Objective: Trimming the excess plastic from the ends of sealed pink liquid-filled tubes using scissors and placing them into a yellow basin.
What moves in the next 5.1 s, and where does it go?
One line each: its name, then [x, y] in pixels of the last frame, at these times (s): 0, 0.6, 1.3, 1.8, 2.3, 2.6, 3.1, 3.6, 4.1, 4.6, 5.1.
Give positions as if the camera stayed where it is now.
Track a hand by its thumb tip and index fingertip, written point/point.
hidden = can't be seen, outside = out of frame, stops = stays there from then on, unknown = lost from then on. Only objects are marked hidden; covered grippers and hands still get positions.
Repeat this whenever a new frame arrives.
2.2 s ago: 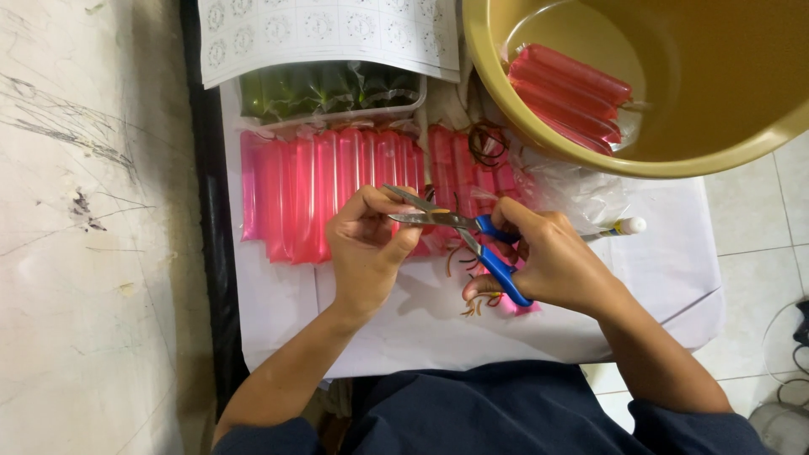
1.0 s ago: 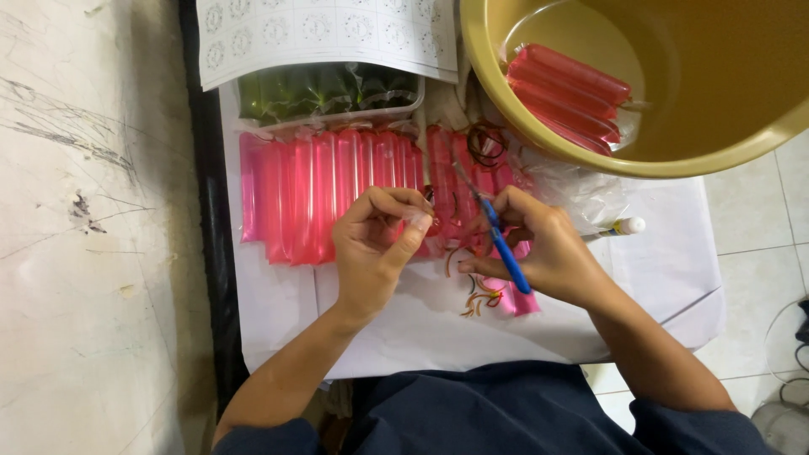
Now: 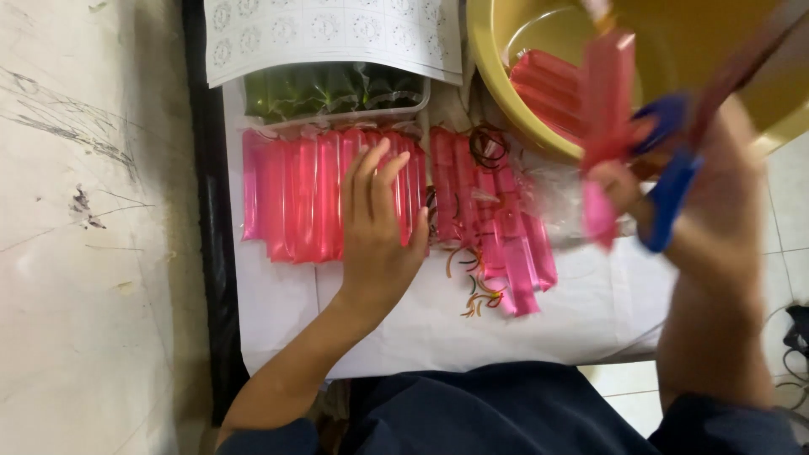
blue-handled scissors: [689, 133] [609, 59] [632, 128] [490, 179] [483, 185] [480, 187] [480, 192] [520, 192] [550, 193] [555, 194] [551, 165]
pink liquid-filled tube: [605, 120] [575, 97] [579, 112] stops
pink liquid-filled tube: [411, 196] [411, 196] [443, 216] [443, 233] [442, 241] [441, 242] [442, 246] [444, 249] stops
left hand: [419, 203]/[407, 159] [388, 233]/[420, 180] [449, 233]/[460, 196] [447, 221]/[449, 200] [451, 216]/[454, 204] [449, 226]/[447, 207] [450, 234]/[446, 222] [455, 236]/[447, 228] [466, 240]/[455, 232] [468, 239]/[458, 235] [463, 240]/[451, 233]
right hand: [596, 176]/[632, 134] [612, 112]/[649, 80] [564, 205]/[577, 168] [458, 242]/[487, 200] [454, 244]/[478, 202] [455, 247]/[477, 208] [454, 252]/[475, 208] [462, 247]/[493, 204] [460, 239]/[489, 203] [459, 236]/[491, 206] [467, 231]/[499, 198]

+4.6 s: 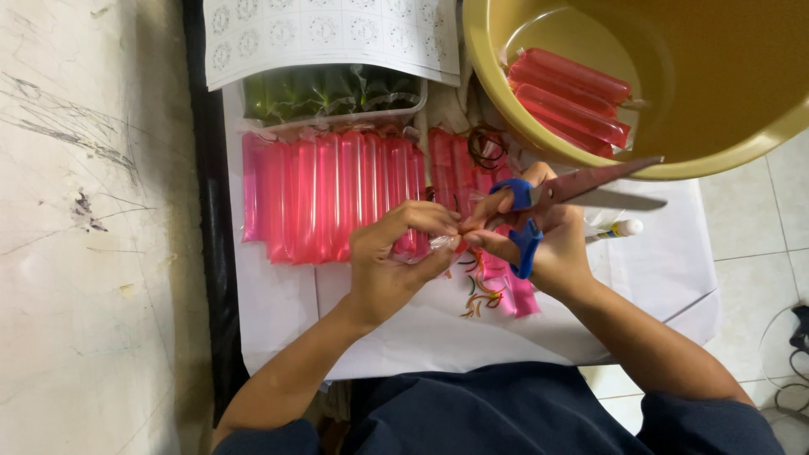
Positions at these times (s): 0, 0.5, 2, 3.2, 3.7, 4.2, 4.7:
blue-handled scissors: [551, 195] [547, 166] [467, 229] [482, 232] [479, 210] [543, 189] [720, 54]
pink liquid-filled tube: [445, 250] [444, 251] [417, 237] [424, 238] [435, 239] [475, 201] [653, 67]
left hand: [464, 240]/[455, 236] [460, 241]/[448, 234] [434, 227]/[416, 221] [437, 233]/[406, 231] [451, 232]/[436, 230] [441, 221]/[410, 170] [401, 225]/[433, 177]
right hand: [456, 237]/[488, 207] [465, 231]/[496, 198] [477, 317]/[500, 247] [497, 299]/[523, 245] [454, 281]/[475, 228] [492, 243]/[516, 206] [660, 107]/[714, 58]

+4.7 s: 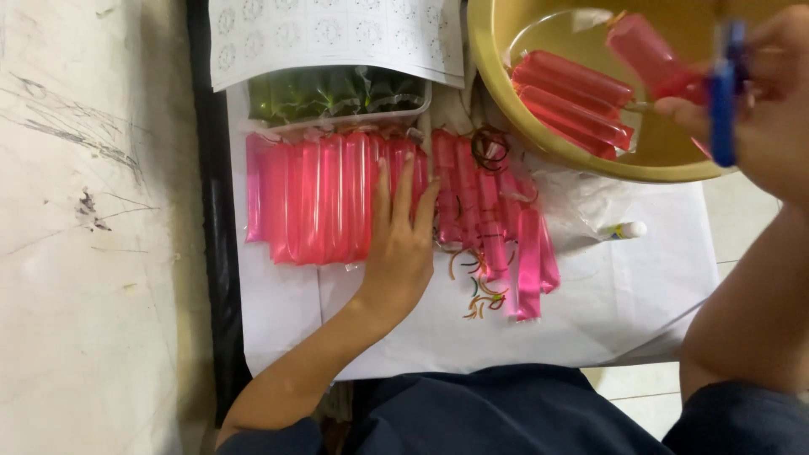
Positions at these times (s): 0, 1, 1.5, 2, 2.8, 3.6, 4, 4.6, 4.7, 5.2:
blue-handled scissors: [726, 57] [668, 47] [703, 62] [528, 163] [521, 157] [495, 192] stops
pink liquid-filled tube: [660, 70] [590, 143] stops
pink liquid-filled tube: [407, 190] [407, 190] [407, 190] [407, 190] [453, 197] [456, 209] stops
left hand: [404, 225]/[437, 178] [420, 236]/[441, 199] [420, 236]/[450, 200] [421, 239]/[444, 193] [446, 239]/[456, 206] [466, 239]/[436, 173] [471, 243]/[441, 174] stops
right hand: [665, 109]/[719, 61] [629, 105]/[683, 70] [620, 118]/[695, 85] [506, 242]/[523, 204] [492, 238]/[497, 201] [484, 272]/[500, 225] [487, 269]/[510, 223] [486, 264]/[515, 222] stops

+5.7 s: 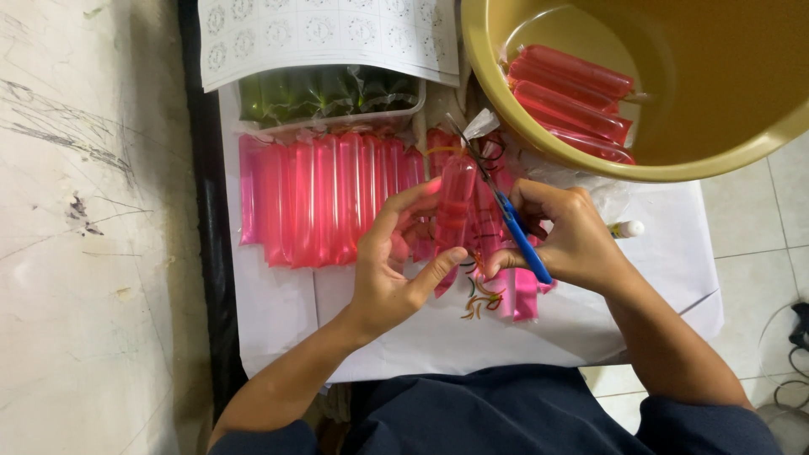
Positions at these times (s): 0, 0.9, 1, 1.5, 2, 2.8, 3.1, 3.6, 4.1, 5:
blue-handled scissors: [494, 190] [487, 189] [487, 189] [477, 199] [476, 200] [480, 198] [482, 198] [482, 199] [484, 204] [646, 152]
pink liquid-filled tube: [453, 217] [403, 226] [407, 220] [415, 222] [437, 225] [440, 229] [440, 230] [438, 231] [437, 229] [529, 131]
left hand: [463, 251]/[435, 179] [385, 213]/[427, 189] [394, 215]/[420, 192] [406, 218]/[415, 192] [440, 226]/[432, 197] [442, 231]/[436, 200] [442, 231]/[434, 200] [441, 230]/[432, 203] [439, 230]/[425, 197] [426, 205]/[417, 190]
right hand: [484, 271]/[520, 228] [483, 282]/[502, 231] [482, 285]/[501, 232] [474, 287]/[491, 235] [476, 287]/[490, 238] [478, 282]/[498, 237] [479, 283]/[504, 237] [479, 281]/[509, 238] [475, 285]/[489, 232] [539, 208]/[557, 176]

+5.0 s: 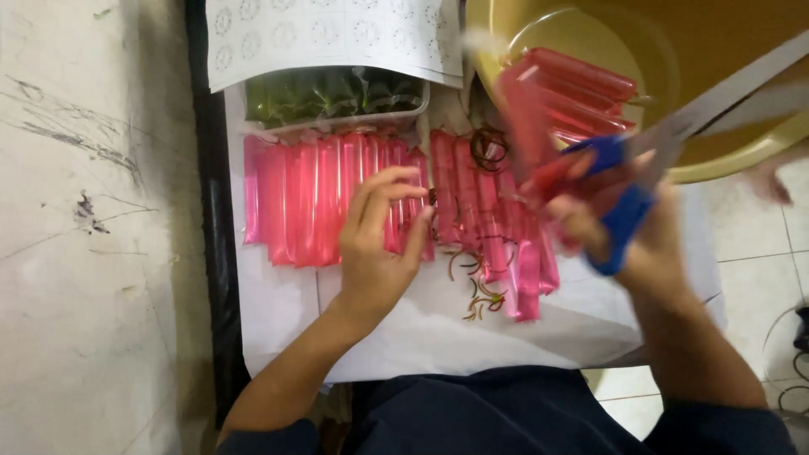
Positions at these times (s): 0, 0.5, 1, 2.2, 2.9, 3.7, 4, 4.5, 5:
blue-handled scissors: [647, 154] [646, 65] [665, 52] [491, 182] [478, 211] [469, 205] stops
pink liquid-filled tube: [531, 133] [600, 92] [622, 65] [659, 67] stops
pink liquid-filled tube: [375, 177] [375, 177] [373, 191] [407, 213] [422, 220] [440, 220] stops
left hand: [429, 207]/[420, 191] [390, 206]/[370, 168] [390, 203]/[357, 176] [416, 212]/[431, 194] [423, 218]/[426, 189] [451, 228]/[444, 199] stops
right hand: [541, 210]/[559, 178] [633, 132]/[673, 93] [621, 120]/[693, 86] [469, 255]/[468, 221] [466, 281]/[464, 239] [467, 287]/[474, 242] [467, 290]/[475, 244] [468, 288]/[476, 241] [470, 286]/[481, 238]

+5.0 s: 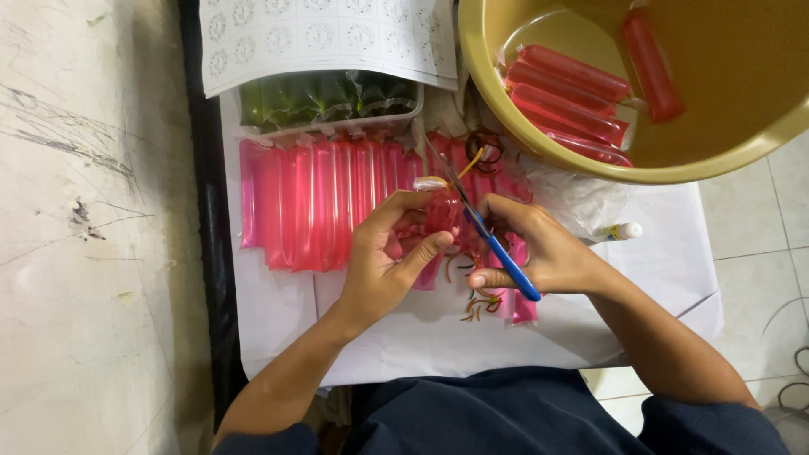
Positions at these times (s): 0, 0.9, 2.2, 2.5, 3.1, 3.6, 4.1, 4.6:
blue-handled scissors: [466, 205] [463, 205] [475, 205] [537, 164] [564, 154] [560, 176] [498, 186] [454, 235]
pink liquid-filled tube: [437, 221] [434, 221] [429, 221] [449, 240] [449, 250] [443, 249] [418, 244] [405, 237]
left hand: [449, 232]/[443, 204] [448, 232]/[442, 203] [429, 228]/[421, 171] [452, 252]/[465, 209] [466, 257]/[476, 225] [466, 249]/[471, 229] [447, 235]/[446, 221] [431, 229]/[423, 216]
right hand: [466, 287]/[477, 238] [461, 289]/[478, 244] [470, 281]/[475, 245] [480, 240]/[494, 211] [481, 228]/[506, 200] [474, 234]/[495, 205] [470, 271]/[476, 228] [461, 324]/[470, 257]

